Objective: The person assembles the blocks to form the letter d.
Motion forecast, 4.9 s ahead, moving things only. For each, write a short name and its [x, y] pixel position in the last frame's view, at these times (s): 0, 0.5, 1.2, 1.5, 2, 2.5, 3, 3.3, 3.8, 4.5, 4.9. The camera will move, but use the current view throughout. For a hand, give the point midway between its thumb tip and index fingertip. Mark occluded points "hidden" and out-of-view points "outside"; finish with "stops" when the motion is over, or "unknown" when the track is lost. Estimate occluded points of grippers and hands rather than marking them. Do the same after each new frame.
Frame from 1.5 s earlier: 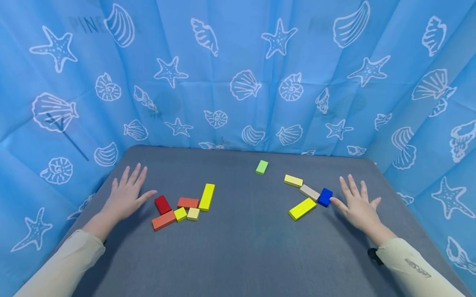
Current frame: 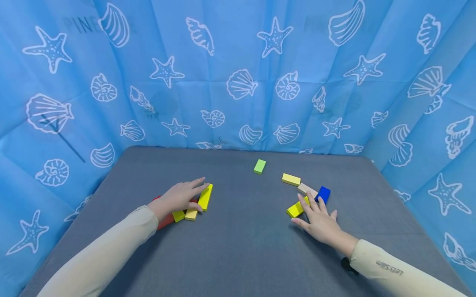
long yellow block: [205, 197] [206, 196] [237, 196] [243, 194] stops
long yellow block: [299, 207] [299, 207] [299, 207] [299, 207] [297, 206] [293, 207] [292, 208] [282, 209] [257, 225] [248, 225] [248, 225]
left hand: [211, 198] [214, 199] [247, 200] stops

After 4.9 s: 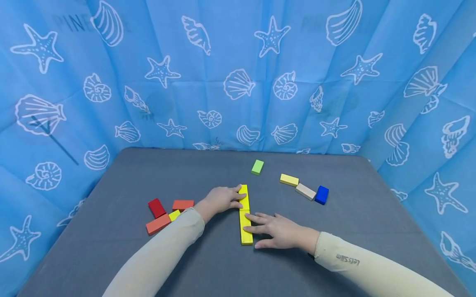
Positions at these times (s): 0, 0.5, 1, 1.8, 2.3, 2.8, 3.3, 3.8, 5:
light green block: [257, 167] [257, 167] [257, 167] [257, 167] [257, 167] [257, 167] [259, 167] [253, 170] [242, 178]
left hand: [249, 202] [250, 205] [249, 207] [245, 202] [239, 190] [247, 177] [264, 175] [260, 175] [249, 183]

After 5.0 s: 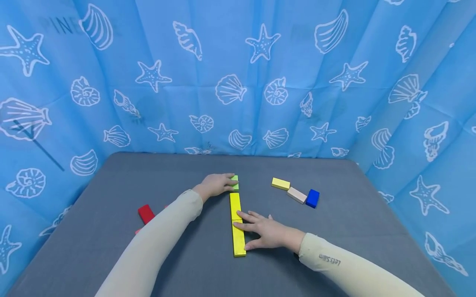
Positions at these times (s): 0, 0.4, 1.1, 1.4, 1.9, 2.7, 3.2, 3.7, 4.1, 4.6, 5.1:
blue block: [312, 198] [312, 198] [312, 198] [312, 198] [312, 198] [312, 199] [308, 192] [281, 179] [262, 172] [252, 171] [241, 174]
left hand: [241, 187] [238, 187] [239, 189] [242, 201] [248, 221] [246, 225] stops

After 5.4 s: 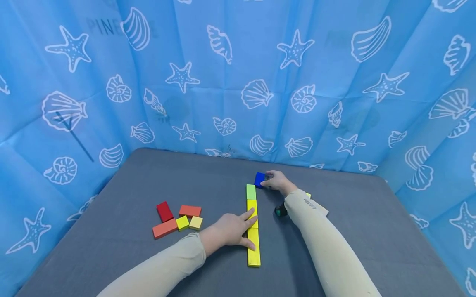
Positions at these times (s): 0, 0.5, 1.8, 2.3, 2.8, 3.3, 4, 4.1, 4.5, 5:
pale yellow rectangular block: [307, 196] [307, 196] [307, 196] [307, 196] [307, 196] [307, 196] [307, 196] [307, 196] [306, 195] [293, 194]
left hand: [262, 234] [263, 235] [263, 233] [263, 234] [261, 232] [249, 202] [292, 200] [296, 202] [298, 204] [294, 202]
right hand: [267, 178] [261, 176] [259, 177] [263, 181] [273, 202] [261, 244] [256, 260] stops

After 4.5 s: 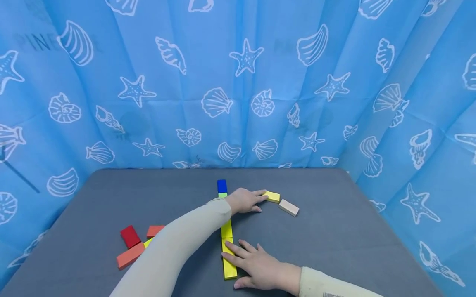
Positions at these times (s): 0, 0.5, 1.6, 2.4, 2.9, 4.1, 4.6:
pale yellow rectangular block: [271, 196] [260, 197] [222, 203] [204, 209] [206, 206] stops
left hand: [269, 205] [265, 204] [222, 201] [210, 216] [213, 214] stops
right hand: [230, 269] [230, 269] [229, 269] [232, 260] stops

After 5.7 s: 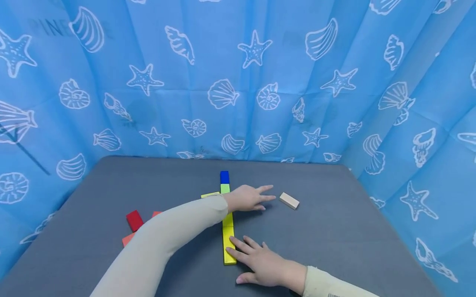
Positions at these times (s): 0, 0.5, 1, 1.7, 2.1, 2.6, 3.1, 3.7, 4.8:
beige wooden block: [289, 200] [288, 200] [274, 200] [254, 198] [241, 196] [198, 200] [191, 207] stops
left hand: [274, 204] [286, 210] [275, 208] unknown
right hand: [234, 266] [235, 266] [235, 265] [237, 264] [235, 239] [234, 229] [233, 229] unknown

